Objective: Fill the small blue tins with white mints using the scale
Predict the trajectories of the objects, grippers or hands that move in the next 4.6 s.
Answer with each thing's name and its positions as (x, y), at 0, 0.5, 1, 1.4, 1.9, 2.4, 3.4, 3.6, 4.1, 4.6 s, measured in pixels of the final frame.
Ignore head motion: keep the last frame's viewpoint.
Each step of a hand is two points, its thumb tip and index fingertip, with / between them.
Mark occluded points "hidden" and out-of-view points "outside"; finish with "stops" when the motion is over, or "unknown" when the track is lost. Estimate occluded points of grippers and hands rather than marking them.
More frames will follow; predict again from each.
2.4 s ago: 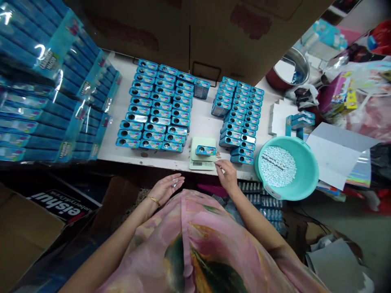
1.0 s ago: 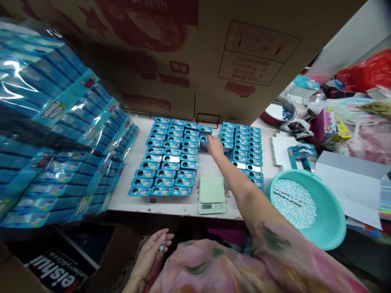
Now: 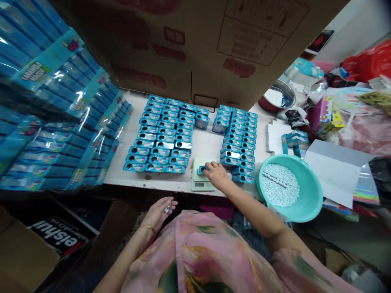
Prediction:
small blue tin: (204, 169) (207, 170) (207, 170) (203, 172) (204, 176) (207, 177) (208, 173) stops
handful of white mints: (167, 210) (167, 204) (167, 205) (185, 187) (190, 182) (194, 177) (164, 206) (163, 208) (159, 200) (165, 206)
left hand: (172, 202)/(172, 200) (166, 199)/(169, 197) (163, 199)/(169, 195) (181, 180)/(187, 179) (197, 168)/(203, 167) (195, 169)/(197, 168) (167, 194)/(167, 191) (166, 196)/(166, 192) (160, 193)/(162, 190) (165, 199)/(169, 193)
right hand: (207, 173)/(204, 172) (221, 177)/(222, 167) (212, 176)/(213, 164) (210, 174)/(207, 166) (205, 186)/(196, 182) (218, 178)/(214, 170) (219, 181)/(218, 174) (225, 181)/(223, 176) (237, 181)/(233, 175) (228, 184)/(226, 179)

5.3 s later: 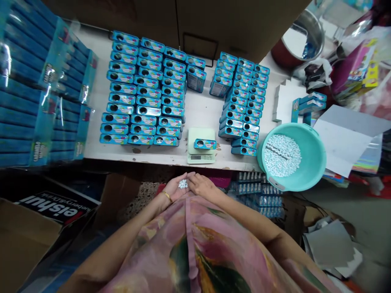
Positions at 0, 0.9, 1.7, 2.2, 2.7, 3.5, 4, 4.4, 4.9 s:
handful of white mints: (183, 184) (184, 164) (175, 182) (184, 184) (187, 184) (184, 186) stops
left hand: (187, 175)/(191, 174) (185, 157)/(192, 153) (178, 177)/(182, 169) (187, 181)/(192, 172) (190, 182)/(196, 174) (188, 183)/(195, 174) (186, 182)/(193, 173) (184, 181)/(191, 170) (185, 184)/(191, 174)
right hand: (190, 185)/(187, 182) (203, 147)/(197, 144) (217, 166)/(213, 161) (193, 182)/(189, 179) (200, 177)/(196, 178) (191, 188)/(189, 186) (205, 156)/(203, 155) (205, 144)/(203, 143) (194, 185)/(189, 180)

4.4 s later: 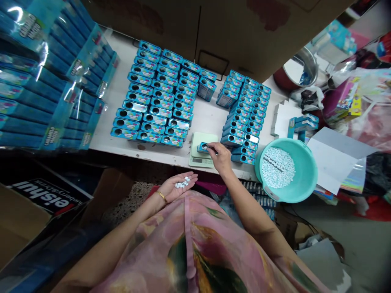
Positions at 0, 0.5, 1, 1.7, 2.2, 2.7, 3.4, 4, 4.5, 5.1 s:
small blue tin: (206, 148) (206, 148) (206, 148) (209, 129) (206, 92) stops
small blue tin: (228, 94) (228, 94) (228, 94) (228, 94) (224, 94) (205, 135) (207, 146) stops
handful of white mints: (182, 183) (183, 186) (187, 188) (167, 179) (151, 181) (163, 177) (184, 187) (182, 181) (175, 178) (170, 177)
left hand: (186, 181)/(193, 172) (187, 184)/(193, 175) (193, 187)/(199, 177) (171, 176)/(176, 165) (156, 177)/(157, 168) (168, 174)/(172, 164) (189, 185)/(196, 175) (185, 181)/(191, 173) (177, 172)/(183, 168) (172, 172)/(178, 166)
right hand: (210, 148)/(208, 146) (196, 185)/(191, 181) (192, 186)/(191, 183) (213, 132)/(212, 122) (222, 95)/(222, 94) (214, 137)/(210, 137) (188, 190)/(186, 185) (210, 165)/(209, 161) (216, 154)/(220, 144) (214, 154)/(216, 145)

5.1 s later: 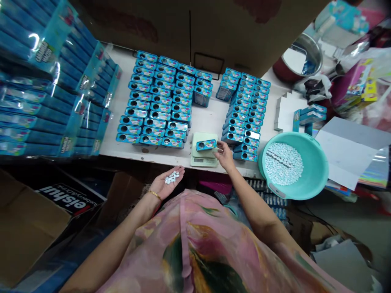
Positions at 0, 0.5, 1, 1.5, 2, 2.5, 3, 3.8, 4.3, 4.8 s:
small blue tin: (206, 145) (206, 145) (200, 147) (204, 149) (207, 143) (207, 145) (207, 145) (208, 146) (201, 151) (206, 145)
handful of white mints: (172, 177) (184, 175) (187, 158) (190, 156) (179, 162) (183, 182) (182, 186) (176, 167) (184, 158) (175, 164)
left hand: (173, 172)/(179, 166) (186, 170)/(191, 166) (186, 150)/(192, 146) (190, 148)/(194, 143) (181, 155)/(185, 150) (187, 174)/(191, 173) (188, 178)/(189, 178) (176, 160)/(180, 156) (185, 151)/(187, 147) (174, 158)/(178, 154)
right hand: (214, 153)/(216, 143) (211, 158)/(215, 145) (199, 158)/(190, 153) (203, 157)/(193, 152) (209, 147)/(211, 139) (188, 183)/(185, 179) (187, 186)/(186, 185) (210, 150)/(212, 142) (207, 158)/(202, 148) (210, 151)/(213, 139)

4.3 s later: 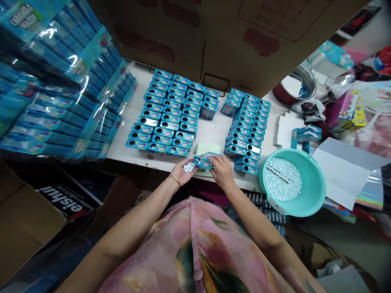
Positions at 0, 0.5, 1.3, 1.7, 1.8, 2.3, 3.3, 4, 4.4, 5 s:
small blue tin: (206, 161) (211, 155) (211, 156) (210, 150) (212, 134) (207, 114) stops
small blue tin: (232, 103) (232, 103) (232, 103) (232, 103) (232, 103) (229, 103) (211, 155) stops
handful of white mints: (189, 167) (179, 172) (169, 181) (167, 181) (163, 181) (152, 184) (177, 185) (180, 195) (183, 187) (184, 181)
left hand: (190, 160)/(193, 156) (179, 166)/(183, 162) (169, 175)/(174, 171) (167, 175)/(171, 170) (164, 175)/(168, 169) (152, 178)/(155, 172) (179, 179)/(184, 175) (186, 188)/(188, 188) (187, 181)/(192, 178) (186, 174)/(190, 173)
right hand: (211, 168)/(207, 158) (214, 161)/(218, 150) (224, 165)/(229, 154) (213, 151)/(212, 142) (214, 138)/(213, 129) (227, 105)/(226, 104) (196, 181)/(193, 174) (183, 200)/(185, 195) (200, 176)/(196, 175) (208, 168)/(207, 158)

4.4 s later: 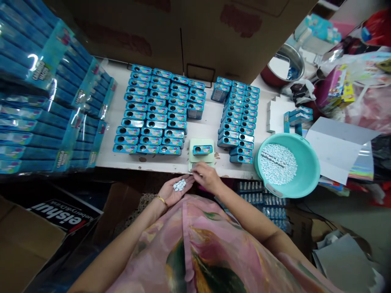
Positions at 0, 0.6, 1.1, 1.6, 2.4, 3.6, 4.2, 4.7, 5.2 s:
small blue tin: (203, 150) (202, 150) (200, 127) (199, 142) (200, 145) (200, 145) (192, 114) stops
small blue tin: (221, 88) (221, 88) (221, 88) (221, 88) (221, 88) (221, 88) (221, 88) (218, 88) (200, 143)
handful of white mints: (179, 186) (179, 179) (157, 186) (167, 175) (179, 189) (172, 188) (161, 183) (157, 189) (171, 180)
left hand: (182, 179)/(187, 175) (180, 172)/(184, 171) (159, 179)/(161, 177) (168, 169)/(172, 165) (180, 182)/(187, 178) (173, 183)/(179, 177) (163, 178)/(167, 172) (159, 183)/(162, 177) (173, 175)/(177, 169)
right hand: (193, 173)/(189, 172) (201, 163)/(199, 153) (204, 130)/(203, 122) (205, 142)/(203, 133) unknown

